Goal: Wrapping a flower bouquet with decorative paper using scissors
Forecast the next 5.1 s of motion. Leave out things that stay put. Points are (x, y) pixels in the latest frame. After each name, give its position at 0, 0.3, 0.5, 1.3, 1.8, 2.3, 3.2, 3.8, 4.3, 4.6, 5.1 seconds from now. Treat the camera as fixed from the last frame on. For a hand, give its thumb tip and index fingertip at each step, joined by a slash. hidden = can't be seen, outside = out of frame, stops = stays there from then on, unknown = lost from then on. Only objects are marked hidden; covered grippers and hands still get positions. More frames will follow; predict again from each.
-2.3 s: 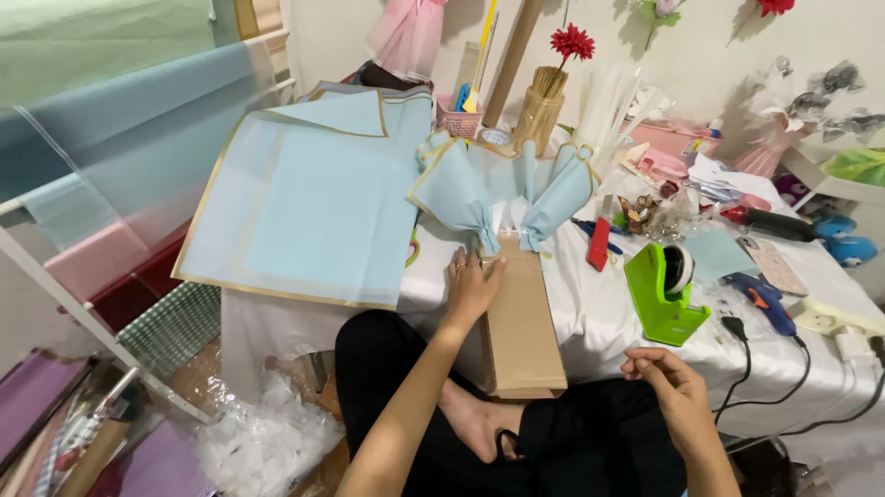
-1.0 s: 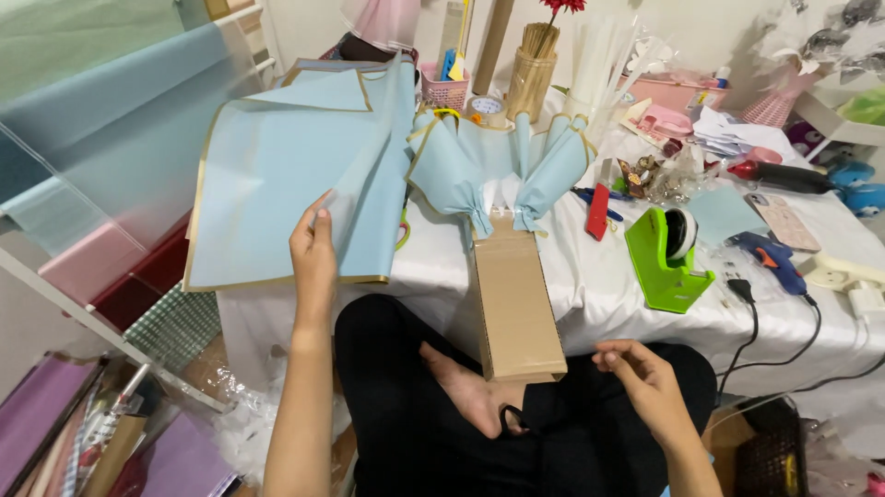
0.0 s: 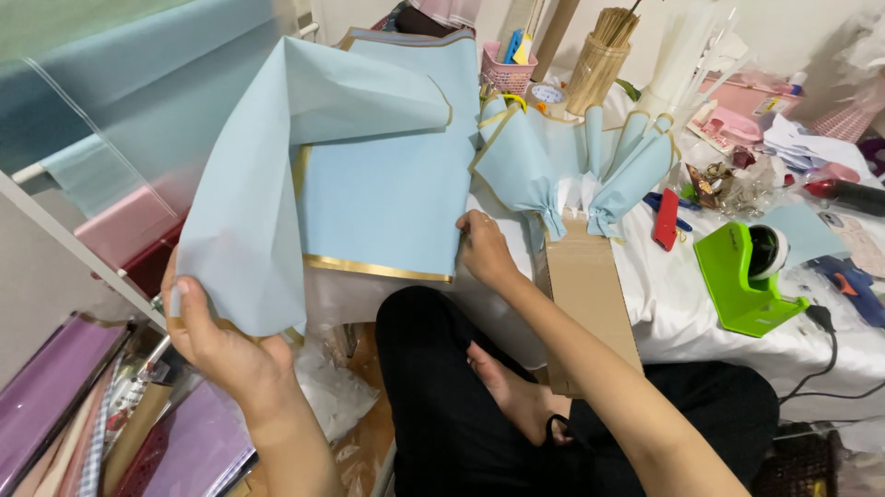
light blue gold-edged wrapping sheet: (263, 173) (231, 205) (224, 202) (416, 239) (713, 289) (858, 250) (792, 214) (716, 222) (323, 117) (468, 177) (576, 274)
green-handled scissors: (469, 222) (469, 222) (482, 235) (610, 318) (738, 402) (744, 379) (646, 333) (643, 191) (641, 71) (778, 16) (718, 159)
left hand: (179, 266)/(171, 250) (140, 299)/(137, 252) (138, 312)/(125, 264) (444, 265)/(412, 204) outside outside outside (330, 79)/(307, 18) (81, 18)/outside (237, 181)/(212, 138) (435, 330)/(464, 321)
right hand: (470, 241)/(461, 227) (470, 241)/(481, 227) (478, 253)/(500, 245) (607, 367)/(596, 364) (762, 395)/(698, 399) (793, 346)/(726, 336) (658, 291)/(640, 288) (528, 273)/(511, 270) (569, 82)/(593, 67) (709, 65)/(731, 40) (692, 199)/(701, 174)

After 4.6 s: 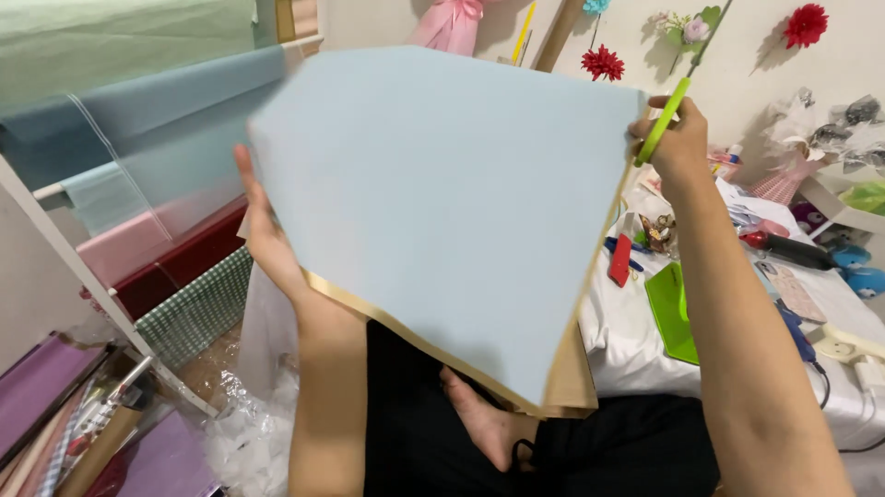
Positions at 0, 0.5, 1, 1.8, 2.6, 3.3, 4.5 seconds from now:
light blue gold-edged wrapping sheet: (442, 200) (538, 296) (549, 292) (546, 280) (552, 292) (541, 295) (538, 297)
green-handled scissors: (680, 91) (658, 203) (657, 198) outside outside outside (601, 495)
left hand: (259, 178)/(241, 147) (410, 340)/(438, 336) (467, 320)/(470, 313) (474, 360)/(481, 351) (488, 371)/(485, 369) (476, 372)/(476, 373) (476, 374)/(478, 376)
right hand: (635, 125)/(651, 107) (640, 236)/(647, 215) (638, 227)/(653, 208) outside outside outside outside

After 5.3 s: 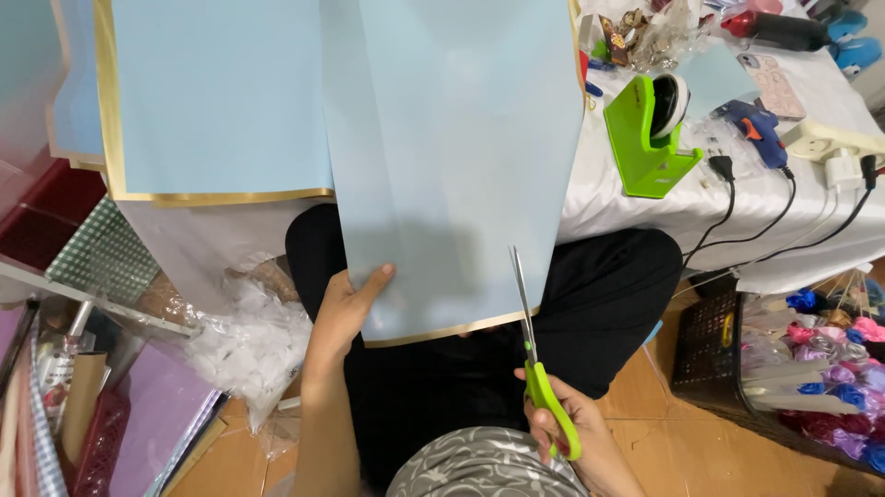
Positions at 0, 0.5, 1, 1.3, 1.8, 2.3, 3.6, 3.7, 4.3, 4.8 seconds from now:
light blue gold-edged wrapping sheet: (449, 152) (447, 152) (446, 153) (444, 154) (447, 156) (445, 160) (444, 166) (448, 171) (448, 180) (450, 188)
green-handled scissors: (534, 362) (535, 364) (539, 368) (531, 361) (533, 340) (533, 328) (536, 335) (535, 343) (543, 352) (538, 329)
left hand: (388, 267)/(398, 267) (387, 266)/(397, 266) (391, 270)/(402, 271) (391, 270)/(403, 279) (392, 274)/(405, 274) (392, 273)/(403, 269) (395, 296)/(403, 275) (385, 282)/(391, 255) (389, 281)/(399, 269) (394, 290)/(406, 281)
right hand: (531, 408)/(516, 373) (533, 417)/(520, 379) (542, 420)/(535, 374) (533, 413)/(532, 365) (539, 385)/(534, 340) (535, 374)/(540, 337) (536, 383)/(538, 347) (537, 392)/(537, 356) (551, 400)/(538, 354) (538, 367)/(532, 330)

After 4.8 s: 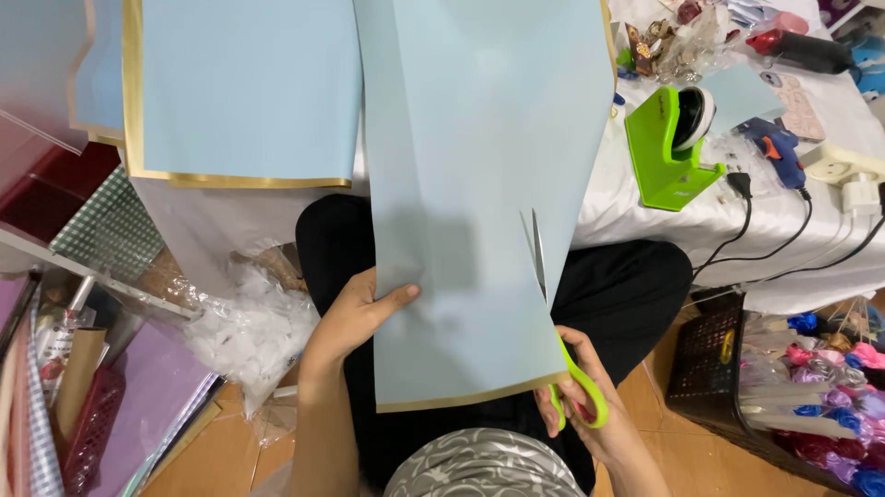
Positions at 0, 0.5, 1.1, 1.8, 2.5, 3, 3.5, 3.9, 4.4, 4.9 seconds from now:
light blue gold-edged wrapping sheet: (477, 186) (473, 185) (474, 191) (482, 199) (480, 198) (478, 205) (483, 214) (481, 213) stops
green-handled scissors: (556, 334) (553, 327) (554, 343) (550, 318) (546, 309) (549, 326) (549, 300) (545, 284) (545, 290) (551, 269)
left hand: (414, 286)/(425, 277) (413, 285)/(422, 274) (397, 265)/(411, 251) (410, 282)/(422, 269) (413, 285)/(423, 274) (394, 261)/(408, 250) (405, 272)/(418, 257) (406, 274)/(418, 262) (408, 270)/(421, 257) (411, 275)/(423, 255)
right hand: (554, 372)/(548, 334) (543, 378)/(547, 329) (542, 400)/(548, 342) (557, 370)/(547, 327) (537, 351)/(542, 312) (530, 370)/(538, 323) (552, 346)/(546, 307) (545, 327)/(544, 292) (541, 337)/(544, 296) (553, 313)/(551, 278)

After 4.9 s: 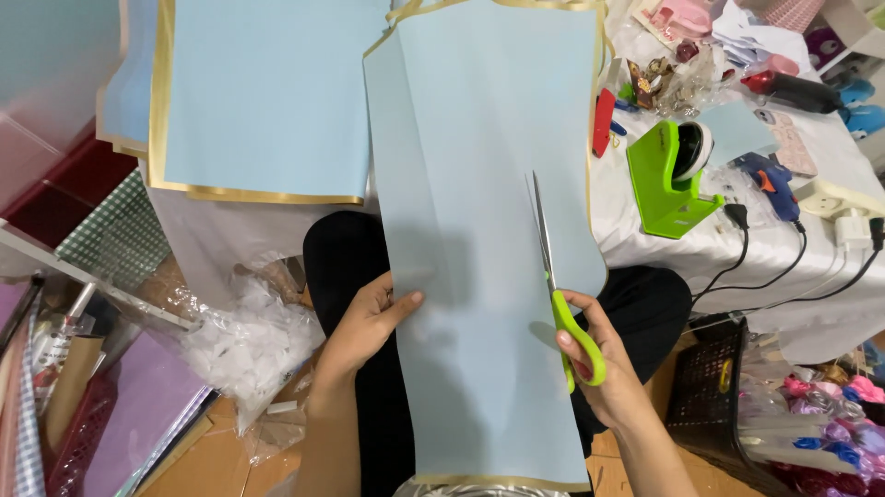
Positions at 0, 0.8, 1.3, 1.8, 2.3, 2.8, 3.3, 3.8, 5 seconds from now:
light blue gold-edged wrapping sheet: (484, 235) (479, 235) (481, 234) (496, 245) (502, 236) (508, 211) (502, 213) (507, 225) (509, 214)
green-handled scissors: (556, 291) (548, 260) (548, 270) (535, 310) (548, 336) (554, 307) (557, 307) (562, 289) (564, 270)
left hand: (420, 293)/(432, 274) (414, 286)/(421, 271) (413, 292)/(422, 273) (512, 78)/(485, 33) (495, 21)/(476, 30) outside outside outside outside
right hand: (558, 334)/(556, 300) (553, 296)/(550, 265) (553, 312)/(552, 280) (530, 358)/(538, 312) (547, 387)/(546, 336) (581, 367)/(543, 319) (562, 359)/(550, 318) (570, 346)/(551, 299) (573, 333)/(560, 284)

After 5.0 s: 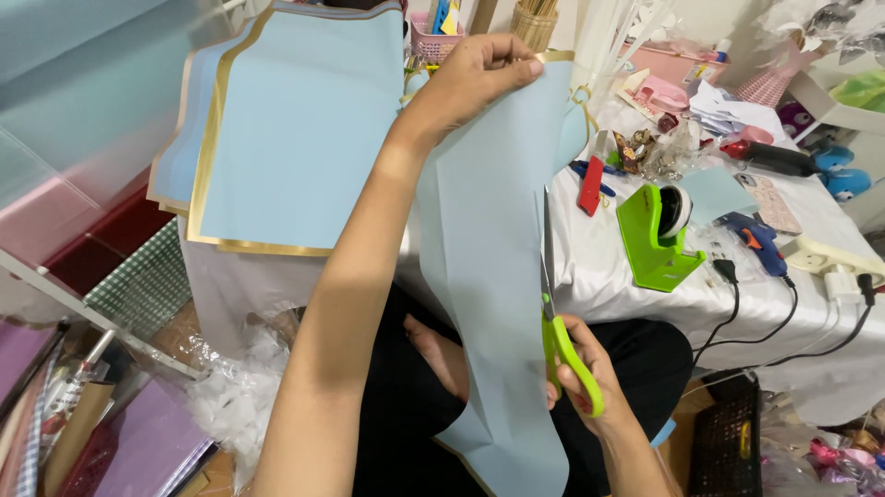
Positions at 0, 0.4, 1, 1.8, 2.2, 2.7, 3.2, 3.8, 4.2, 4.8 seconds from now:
light blue gold-edged wrapping sheet: (495, 262) (497, 256) (492, 258) (495, 270) (494, 269) (502, 274) (510, 287) (508, 282) (499, 280) (501, 280)
green-handled scissors: (550, 315) (551, 300) (552, 297) (555, 268) (554, 270) (563, 270) (586, 247) (585, 251) (583, 265) (597, 270)
left hand: (542, 65)/(538, 77) (542, 66)/(536, 77) (545, 63)/(511, 83) (571, 85)/(543, 101) (569, 85)/(550, 99) (562, 104)/(541, 117) (588, 129)/(591, 128) (590, 135)/(587, 132) (594, 143)/(570, 142) (596, 140)/(584, 139)
right hand: (559, 373)/(548, 328) (554, 353)/(545, 311) (547, 349)/(549, 308) (551, 323)/(548, 282) (540, 320)/(548, 281) (562, 323)/(559, 285) (588, 306)/(576, 257) (572, 307)/(575, 263) (582, 336)/(571, 283) (602, 339)/(579, 277)

